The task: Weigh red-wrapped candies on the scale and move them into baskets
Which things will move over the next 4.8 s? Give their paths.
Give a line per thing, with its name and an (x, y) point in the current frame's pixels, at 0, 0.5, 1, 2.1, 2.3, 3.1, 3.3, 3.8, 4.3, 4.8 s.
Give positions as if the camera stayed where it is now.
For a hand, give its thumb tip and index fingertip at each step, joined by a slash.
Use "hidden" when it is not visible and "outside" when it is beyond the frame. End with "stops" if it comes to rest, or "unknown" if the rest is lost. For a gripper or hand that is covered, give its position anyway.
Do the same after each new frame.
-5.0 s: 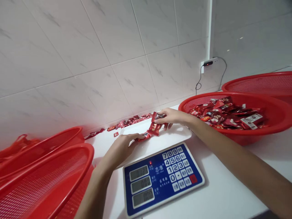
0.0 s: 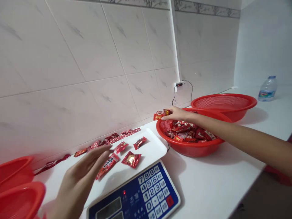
red candy with gold picture: (131, 159) (131, 159) (131, 159) (131, 159) (131, 159) (113, 149) (91, 154) (73, 171) hidden hidden
red candy with yellow lettering: (164, 113) (134, 130) (134, 132) (161, 102) (163, 101) (141, 129) (140, 131) (134, 147) (132, 139) (138, 124)
maroon and white candy: hidden (123, 132) hidden (151, 102) (154, 100) (134, 131) (132, 133) (124, 155) (122, 164) (128, 142)
left hand: (113, 148)/(114, 143) (116, 157)/(113, 161) (125, 145)/(123, 142) (133, 162)/(125, 139) (142, 157)/(133, 136) (120, 146)/(118, 151) (106, 155)/(97, 161) (75, 174)/(69, 182) outside (128, 147)/(130, 147)
right hand: (160, 119)/(163, 119) (124, 142)/(129, 140) (121, 151)/(128, 146) (150, 112)/(153, 111) (154, 110)/(157, 109) (138, 141)/(143, 138) (136, 146)/(142, 140) (130, 165)/(132, 161) (123, 157)/(125, 151) (126, 136)/(125, 128)

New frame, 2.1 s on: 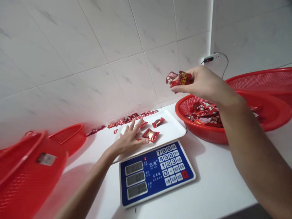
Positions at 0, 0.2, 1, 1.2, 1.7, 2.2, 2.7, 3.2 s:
red candy with gold picture: (151, 135) (151, 135) (134, 124) (117, 126) (106, 136) hidden hidden hidden
red candy with yellow lettering: (184, 78) (187, 77) (160, 108) (158, 110) (152, 125) (151, 117) (156, 104) (155, 128)
maroon and white candy: (172, 78) (176, 75) (152, 109) (151, 112) (144, 130) (142, 137) (147, 120) (133, 119)
left hand: (151, 138)/(144, 118) (159, 134)/(151, 116) (140, 122)/(138, 127) (129, 128)/(123, 132) (108, 139)/(105, 143) (62, 164)/(63, 159) (147, 124)/(149, 125) (134, 121)/(132, 122)
right hand: (169, 91)/(173, 89) (174, 88)/(178, 87) (156, 119)/(161, 117) (154, 123)/(160, 119) (148, 139)/(150, 136) (143, 131)/(145, 127) (145, 114)/(144, 107) (146, 124)/(143, 125)

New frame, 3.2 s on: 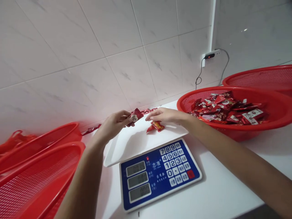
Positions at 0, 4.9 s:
maroon and white candy: (135, 116) (143, 122)
right hand: (148, 121)/(145, 122) (194, 104)/(193, 106)

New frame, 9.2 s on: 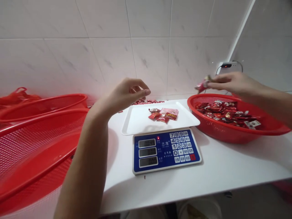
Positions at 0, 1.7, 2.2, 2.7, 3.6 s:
long pink and gold candy packet: (203, 85) (140, 118) stops
long red candy with white lettering: hidden hidden hidden (269, 66) (74, 134)
right hand: (203, 86)/(201, 90) (227, 98)/(230, 96) (231, 107)/(234, 106) (247, 79)/(234, 77) (201, 93)/(196, 90)

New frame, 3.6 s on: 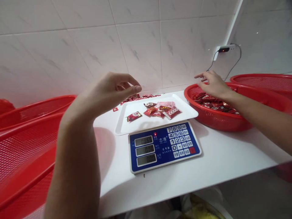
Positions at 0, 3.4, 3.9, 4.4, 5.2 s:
bunch of red-wrapped candies: hidden (155, 104) (166, 93) (174, 97) (174, 98)
small red candy: hidden hidden (161, 102) (158, 106) (149, 97)
right hand: (198, 82)/(192, 79) (158, 111)/(151, 106) (164, 90)/(157, 85) (174, 91)/(168, 86) (177, 92)/(168, 86)

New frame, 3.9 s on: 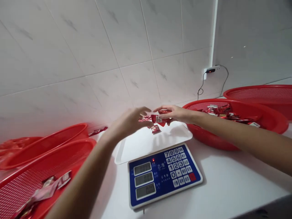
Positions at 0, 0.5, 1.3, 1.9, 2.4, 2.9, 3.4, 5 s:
bunch of red-wrapped candies: (162, 117) (171, 118) (171, 119) (170, 113) (170, 112) (169, 114) (166, 122) (166, 122)
small red candy: (156, 129) (156, 130) (148, 122) hidden hidden hidden hidden (151, 126)
left hand: (151, 121)/(151, 115) (151, 130)/(154, 131) (150, 123)/(151, 124) (168, 121)/(168, 121) (167, 119)/(167, 120) (167, 125)/(169, 126) (150, 132)/(151, 128) unknown
right hand: (157, 119)/(152, 113) (168, 116)/(163, 111) (170, 116)/(163, 110) (169, 108)/(163, 108) (167, 109)/(165, 110) (168, 111)/(168, 114) (169, 117)/(165, 112) (202, 109)/(203, 108)

